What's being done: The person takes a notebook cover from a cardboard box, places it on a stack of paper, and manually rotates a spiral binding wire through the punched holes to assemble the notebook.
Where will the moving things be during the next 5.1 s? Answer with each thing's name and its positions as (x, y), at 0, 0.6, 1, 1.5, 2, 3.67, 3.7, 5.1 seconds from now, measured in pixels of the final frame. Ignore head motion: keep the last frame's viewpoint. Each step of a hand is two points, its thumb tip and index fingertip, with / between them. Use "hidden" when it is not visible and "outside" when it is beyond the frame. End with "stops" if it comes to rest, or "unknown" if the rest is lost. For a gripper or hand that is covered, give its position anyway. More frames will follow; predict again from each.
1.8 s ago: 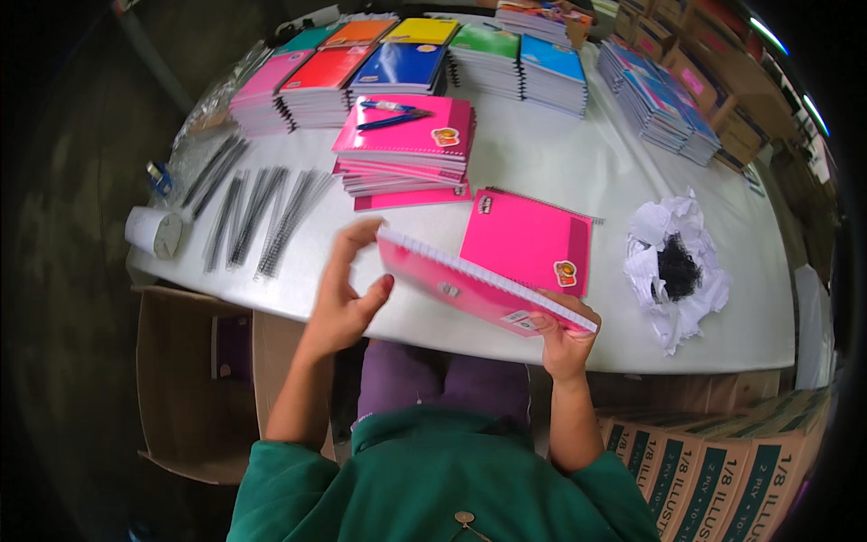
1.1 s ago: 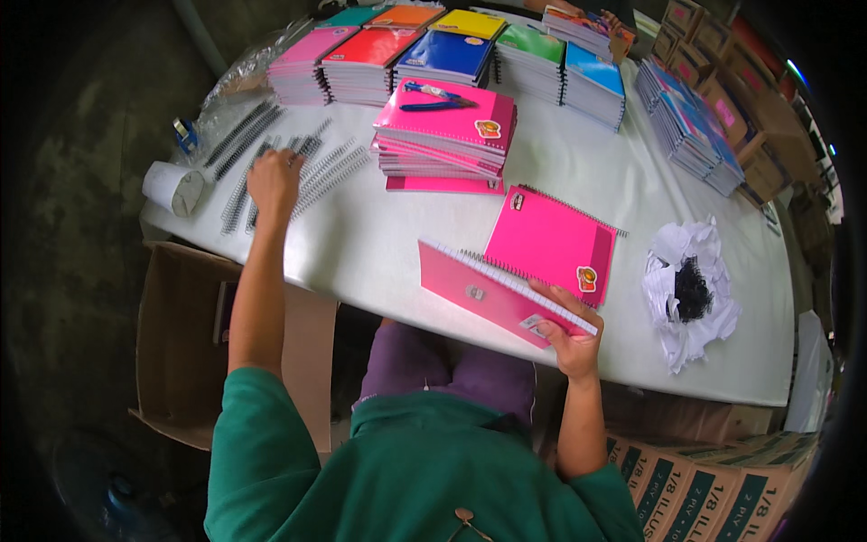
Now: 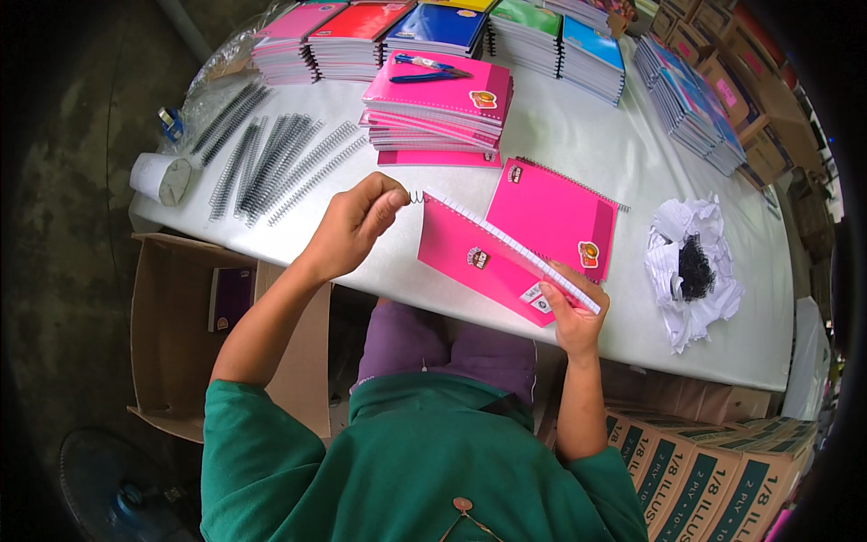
pink notebook: (499, 260) (493, 271) (483, 275) (466, 292) (471, 305) (446, 267) (441, 265) (549, 226)
black spiral binding wire: (410, 198) (401, 206) (389, 206) (372, 207) (361, 224) (438, 237) (439, 244) (566, 174)
left hand: (401, 196)/(401, 206) (409, 219)/(420, 191) (406, 232)/(413, 204) (422, 302)/(391, 222) (433, 351)/(404, 276) (468, 395)/(500, 326) (472, 391)/(498, 327) (514, 207)/(497, 168)
right hand: (541, 287)/(548, 263) (532, 300)/(529, 276) (526, 303)/(519, 282) (499, 325)/(500, 298) (491, 324)/(491, 302) (477, 307)/(477, 265) (473, 303)/(473, 264) (573, 217)/(596, 183)

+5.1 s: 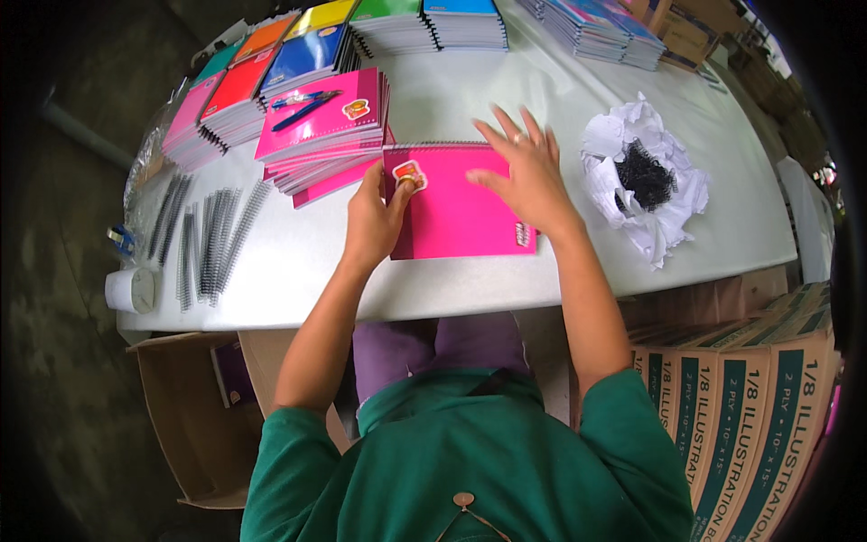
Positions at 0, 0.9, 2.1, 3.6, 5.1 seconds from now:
pink notebook: (458, 201) (478, 168) (471, 168) stops
pink notebook: (320, 112) (320, 112) (384, 229) (417, 244) (407, 264)
black spiral binding wire: (454, 144) (481, 128) (471, 130) stops
black spiral binding wire: hidden hidden hidden (305, 237) (285, 262)
left hand: (419, 197)/(394, 168) (444, 224)/(421, 195) (323, 223)/(313, 185) (297, 239)/(307, 252) (298, 269)/(301, 240)
right hand: (479, 181)/(490, 138) (530, 219)/(540, 191) (422, 231)/(416, 204) (457, 251)/(452, 224) (454, 272)/(434, 249)

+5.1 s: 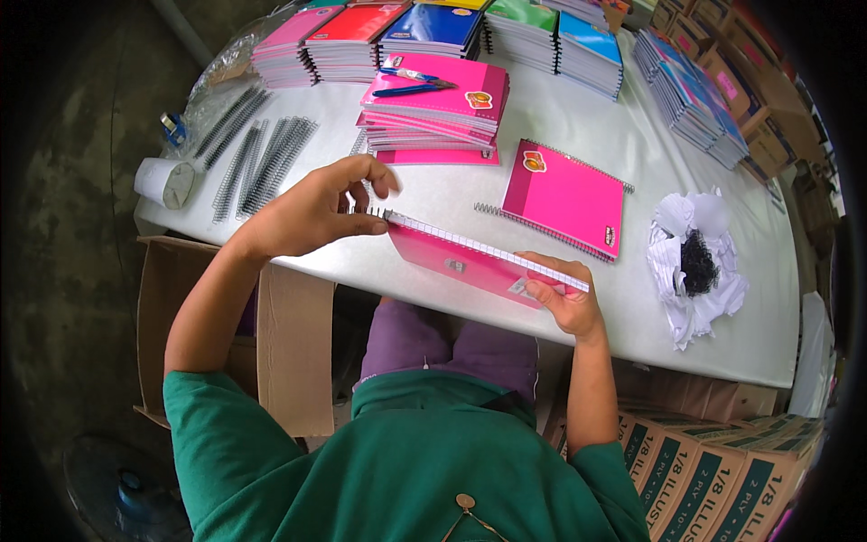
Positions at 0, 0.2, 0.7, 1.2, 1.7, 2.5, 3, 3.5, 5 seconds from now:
pink notebook: (481, 262) (477, 261) (469, 265) (461, 276) (439, 290) (424, 300) (430, 287) (429, 265) (448, 264)
black spiral binding wire: (368, 211) (363, 210) (386, 217) (380, 227) (289, 218) (347, 247) (361, 241) (392, 225) (439, 233)
left hand: (380, 224)/(393, 196) (375, 231)/(393, 203) (374, 223)/(383, 200) (371, 240)/(380, 212) (409, 300)/(358, 228) (415, 320)/(360, 260) (438, 364)/(435, 292) (455, 351)/(437, 269) (471, 285)/(428, 188)
right hand: (525, 287)/(517, 258) (522, 286)/(515, 257) (511, 286)/(500, 257) (507, 295)/(494, 268) (481, 310)/(478, 283) (471, 322)/(469, 291) (471, 314)/(471, 281) (462, 308)/(460, 274) (481, 287)/(473, 255)

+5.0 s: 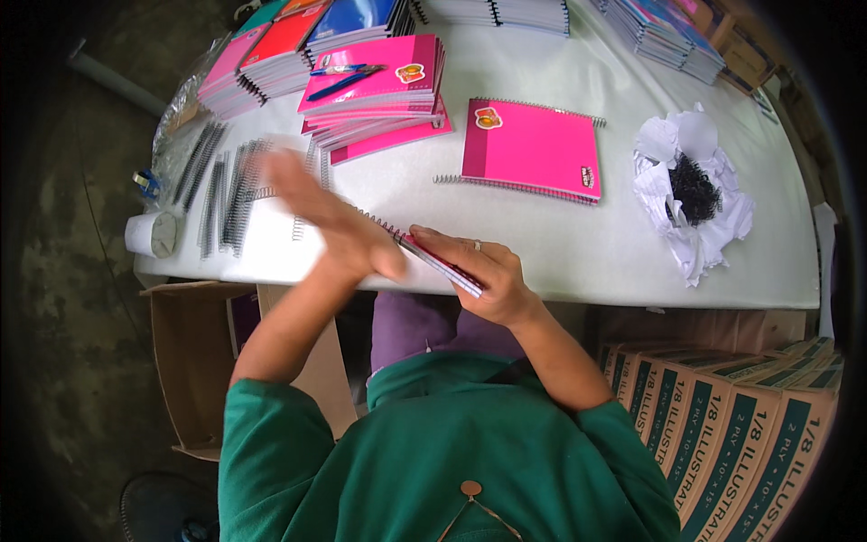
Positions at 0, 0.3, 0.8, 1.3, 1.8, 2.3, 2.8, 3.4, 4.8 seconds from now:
pink notebook: (406, 248) (394, 262) (379, 245) (392, 227) (377, 248) (481, 303) (470, 274) (533, 147) (515, 145)
pink notebook: (370, 73) (370, 73) (370, 73) (370, 73) (370, 73) (370, 73) (370, 73) (370, 73) (467, 227)
black spiral binding wire: (373, 222) (368, 244) (358, 232) (372, 209) (433, 219) (519, 237) (504, 240) (531, 189) (498, 187)
left hand: (426, 265)/(343, 183) (432, 317)/(373, 235) (411, 337)/(359, 248) (444, 345)/(413, 256) (441, 328)/(384, 251) (404, 242)/(419, 228) (430, 229)/(432, 216) (486, 164)/(462, 146) (405, 232)/(391, 193)
right hand: (449, 262)/(427, 232) (437, 285)/(433, 266) (429, 285)/(431, 263) (424, 269)/(435, 240) (411, 291)/(414, 252) (431, 269)/(430, 208) (453, 239)/(464, 229) (578, 185)/(617, 173) (511, 239)/(509, 225)

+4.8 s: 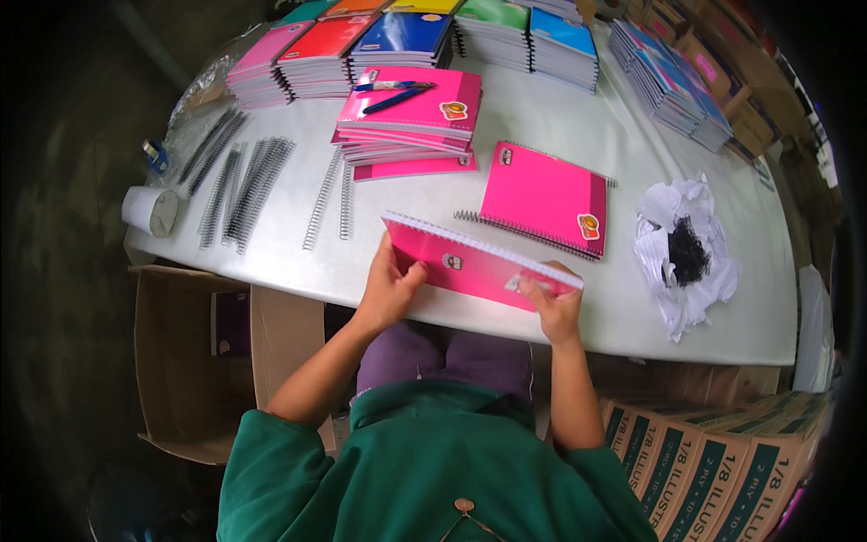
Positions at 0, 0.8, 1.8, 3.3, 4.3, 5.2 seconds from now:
pink notebook: (477, 264) (484, 252) (480, 257) (446, 293) (415, 286) (473, 244)
black spiral binding wire: (321, 199) (384, 208) (383, 201) (334, 229) (375, 252) (477, 247)
left hand: (423, 261)/(414, 220) (371, 194)/(372, 215) (382, 194)/(375, 225) (415, 333)/(375, 256) (463, 370)/(455, 299) (499, 392)/(459, 285)
right hand: (524, 282)/(524, 269) (528, 272)/(529, 246) (526, 276)/(520, 253) (473, 320)/(467, 295) (456, 319)/(452, 288) (468, 332)/(490, 274)

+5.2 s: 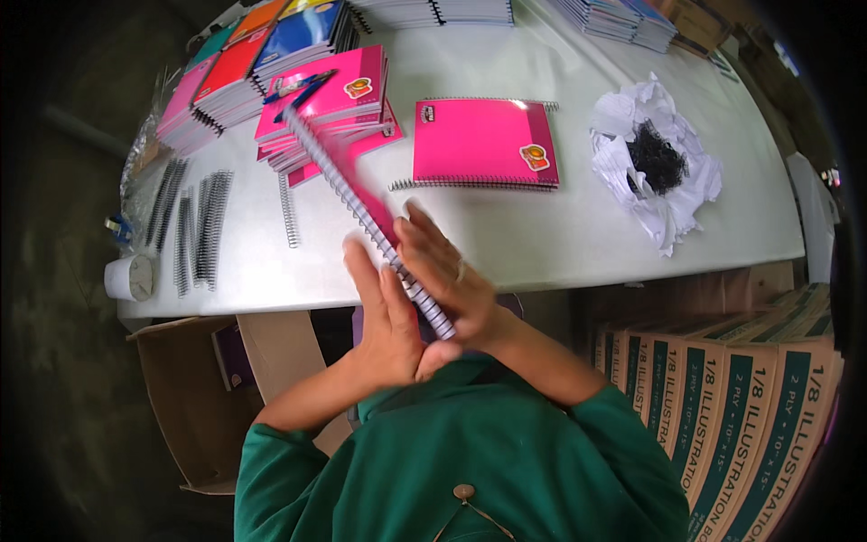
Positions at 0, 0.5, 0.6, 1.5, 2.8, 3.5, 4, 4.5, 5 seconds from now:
pink notebook: (373, 217) (449, 269) (448, 267) (477, 134) (465, 134) stops
pink notebook: (322, 92) (322, 92) (322, 92) (322, 92) (413, 213) (440, 202) (438, 205) (435, 215) (430, 226)
black spiral binding wire: (366, 220) (462, 224) (457, 220) (483, 96) (466, 93) stops
black spiral binding wire: (289, 210) (289, 210) (289, 210) (289, 210) (278, 230) (302, 194) (311, 192) (279, 226) (218, 226)
left hand: (464, 359)/(377, 262) (402, 216)/(412, 204) (405, 218)/(414, 206) (422, 141)/(404, 121) (278, 204)/(258, 204) (299, 193)/(314, 186) (305, 193)/(313, 203) (299, 182)/(302, 201) (309, 218)/(307, 192)
right hand: (406, 307)/(399, 242) (441, 214)/(445, 211) (437, 231)/(441, 220) (494, 152)/(500, 128) (451, 223)/(440, 198) (476, 212)/(467, 183) (473, 218)/(462, 191) (472, 224)/(457, 203) (465, 236)/(444, 212)

